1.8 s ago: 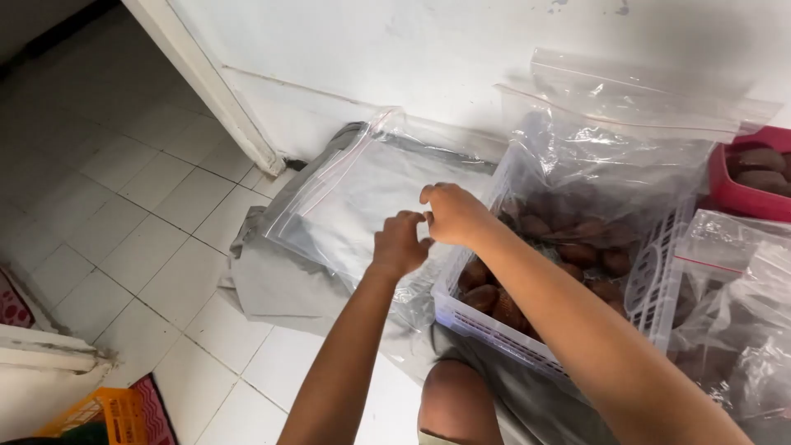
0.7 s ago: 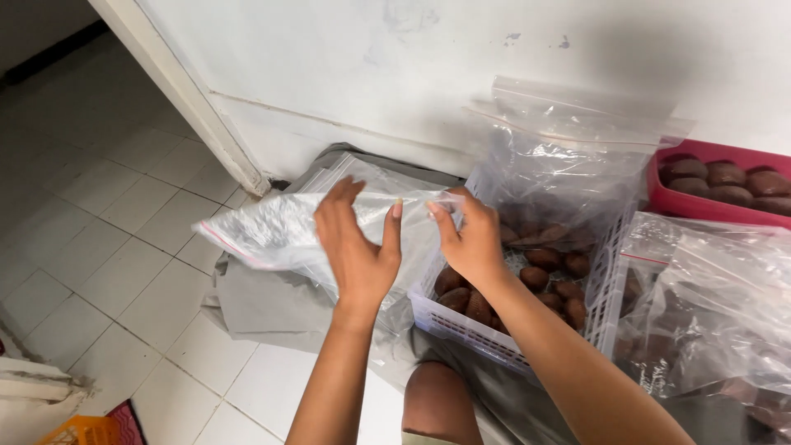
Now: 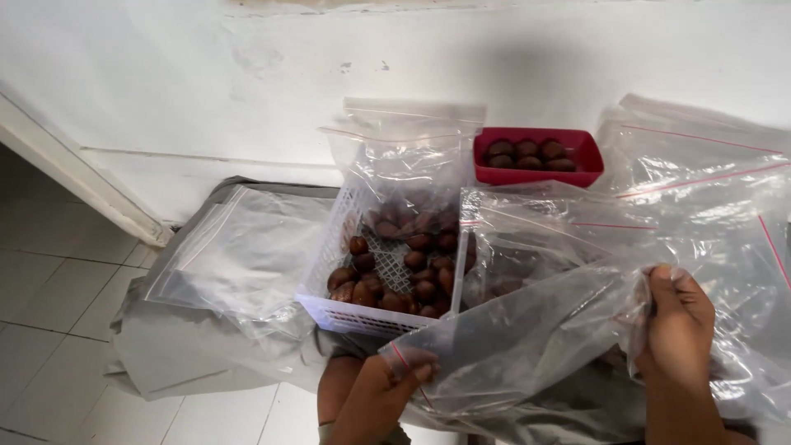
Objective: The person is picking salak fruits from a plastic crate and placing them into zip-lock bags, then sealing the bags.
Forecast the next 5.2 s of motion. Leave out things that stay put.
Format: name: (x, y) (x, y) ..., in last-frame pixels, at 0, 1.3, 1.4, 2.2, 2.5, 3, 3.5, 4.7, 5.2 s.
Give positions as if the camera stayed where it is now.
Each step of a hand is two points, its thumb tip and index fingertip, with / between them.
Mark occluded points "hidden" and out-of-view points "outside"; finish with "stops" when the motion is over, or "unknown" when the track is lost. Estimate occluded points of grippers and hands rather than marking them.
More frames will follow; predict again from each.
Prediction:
clear zip-lock bag: (525, 336) (527, 337) (506, 363) (533, 408) (538, 392) (502, 385) (477, 382) (507, 372) (490, 389)
left hand: (428, 368)/(439, 362) (451, 329)/(458, 352) (441, 321)/(448, 339) (540, 394)/(507, 380) (470, 402)/(451, 390) (406, 378)/(422, 360) (362, 332)/(406, 309) (428, 361)/(435, 350) (375, 331)/(408, 344)
right hand: (659, 268)/(646, 277) (506, 352)/(495, 360) (538, 337)/(522, 345) (541, 360)/(532, 349) (615, 335)/(606, 335) (602, 352)/(588, 347) (574, 374)/(560, 388) (593, 353)/(586, 347) (580, 401)/(562, 410)

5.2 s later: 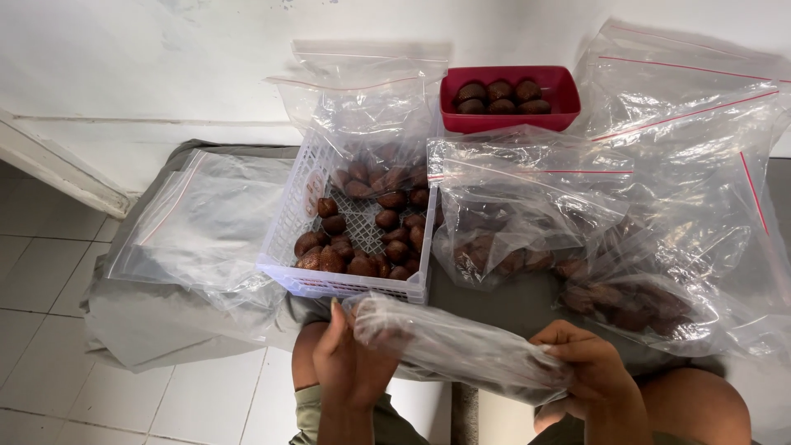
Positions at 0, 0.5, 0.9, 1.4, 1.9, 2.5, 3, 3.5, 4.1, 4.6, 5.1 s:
clear zip-lock bag: (457, 349) (492, 324) (484, 349) (465, 348) (486, 314) (464, 354) (483, 332) (511, 320) (536, 307) (521, 300) (508, 299)
left hand: (335, 301)/(370, 312) (407, 337)/(391, 320) (410, 353)/(427, 331) (359, 298)/(403, 301) (395, 317)/(387, 311) (362, 331)/(381, 329) (410, 354)/(396, 335) (416, 333)/(448, 322) (470, 327)/(472, 276) (462, 319)/(483, 281) (474, 314)/(484, 292)
right hand: (549, 352)/(532, 362) (577, 308)/(600, 298) (567, 315)/(551, 300) (571, 337)/(561, 363) (579, 309)/(590, 297) (560, 354)/(538, 357) (557, 331)/(566, 325) (609, 319)/(601, 298) (521, 318)/(508, 287) (517, 336)/(499, 297) (513, 323)/(502, 289)

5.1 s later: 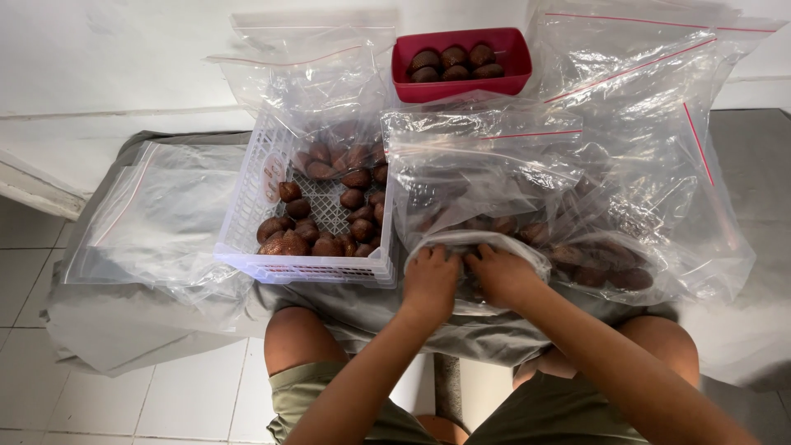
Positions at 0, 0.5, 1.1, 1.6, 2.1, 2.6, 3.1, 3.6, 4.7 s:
clear zip-lock bag: (477, 269) (471, 251) (470, 249) (473, 257) (473, 259) stops
brown salak fruit: (424, 75) (424, 75) (424, 75) (424, 75) (424, 75) (424, 75) (424, 75) (421, 67) (431, 187)
left hand: (444, 288)/(452, 265) (446, 269)/(450, 228) (451, 276)/(451, 234) (455, 279)/(461, 245) (450, 264)/(457, 234) (413, 141)/(417, 126) (403, 83)/(408, 82) (410, 83)/(414, 80) (409, 187)/(417, 161)
right hand: (482, 293)/(470, 261) (474, 270)/(461, 236) (495, 283)/(477, 228) (482, 284)/(470, 250) (473, 274)/(464, 245) (458, 196)/(445, 175) (434, 72)/(435, 56) (419, 81)/(429, 54) (436, 217)/(436, 155)

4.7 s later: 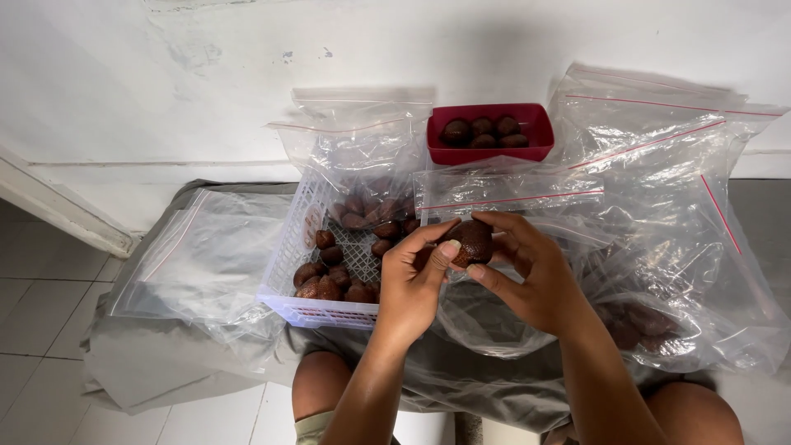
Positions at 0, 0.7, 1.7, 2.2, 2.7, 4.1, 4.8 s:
brown salak fruit: (470, 242) (493, 279) (517, 294) stops
brown salak fruit: (456, 131) (456, 131) (456, 131) (456, 131) (456, 131) (459, 127) (446, 202)
left hand: (450, 241)/(457, 219) (473, 279)/(474, 279) (497, 346)/(481, 306) (498, 340)/(493, 301) (501, 313)/(492, 276) (449, 139)/(457, 130) (442, 205)/(441, 175)
right hand: (473, 269)/(474, 214) (500, 297)/(502, 256) (523, 309)/(516, 287) (516, 309)/(509, 293) (512, 293)/(506, 284) (464, 145)/(465, 128) (445, 233)/(450, 179)

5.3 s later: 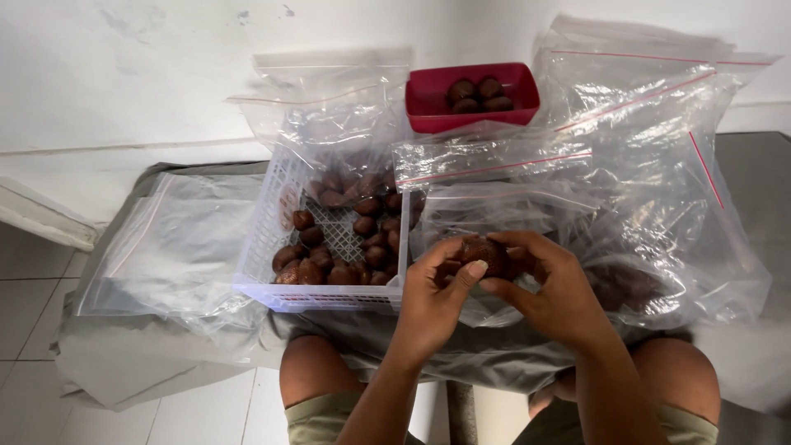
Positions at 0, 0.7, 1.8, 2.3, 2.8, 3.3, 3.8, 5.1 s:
brown salak fruit: (481, 256) (516, 284) (508, 293) stops
brown salak fruit: (465, 106) (465, 106) (465, 106) (465, 106) (465, 106) (460, 101) (458, 80) (507, 281)
left hand: (479, 256)/(482, 238) (493, 309)/(478, 260) (493, 304)/(492, 276) (495, 267)/(497, 253) (456, 123)/(465, 112) (447, 115)/(447, 109) (442, 99)/(437, 87) (501, 286)/(499, 272)
right hand: (483, 281)/(487, 234) (520, 295)/(515, 272) (516, 288)/(507, 278) (514, 266)/(507, 253) (489, 146)/(482, 136) (462, 107)/(464, 90) (454, 79)/(467, 68) (518, 304)/(518, 265)

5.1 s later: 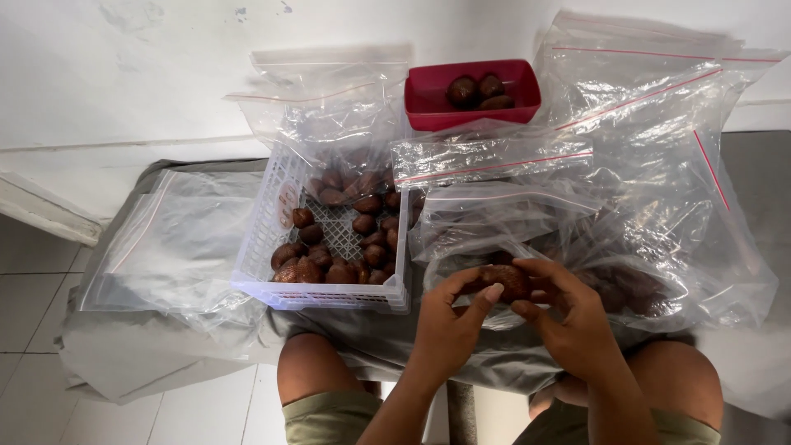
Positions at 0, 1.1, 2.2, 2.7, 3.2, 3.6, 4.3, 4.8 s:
brown salak fruit: (504, 282) (482, 274) stops
brown salak fruit: (462, 91) (462, 91) (462, 91) (462, 91) (460, 88) (456, 93) (452, 108) (463, 233)
left hand: (498, 287)/(497, 272) (480, 308)/(467, 273) (508, 292)/(499, 253) (440, 143)/(439, 118) (443, 83)/(446, 84) (445, 110)/(443, 109) (436, 90)/(444, 93) (444, 229)/(451, 213)
right hand: (516, 305)/(516, 265) (493, 273)/(491, 263) (500, 261)/(497, 258) (497, 139)/(495, 131) (477, 94)/(458, 74) (467, 101)/(467, 90) (451, 135)/(461, 82) (468, 254)/(471, 208)

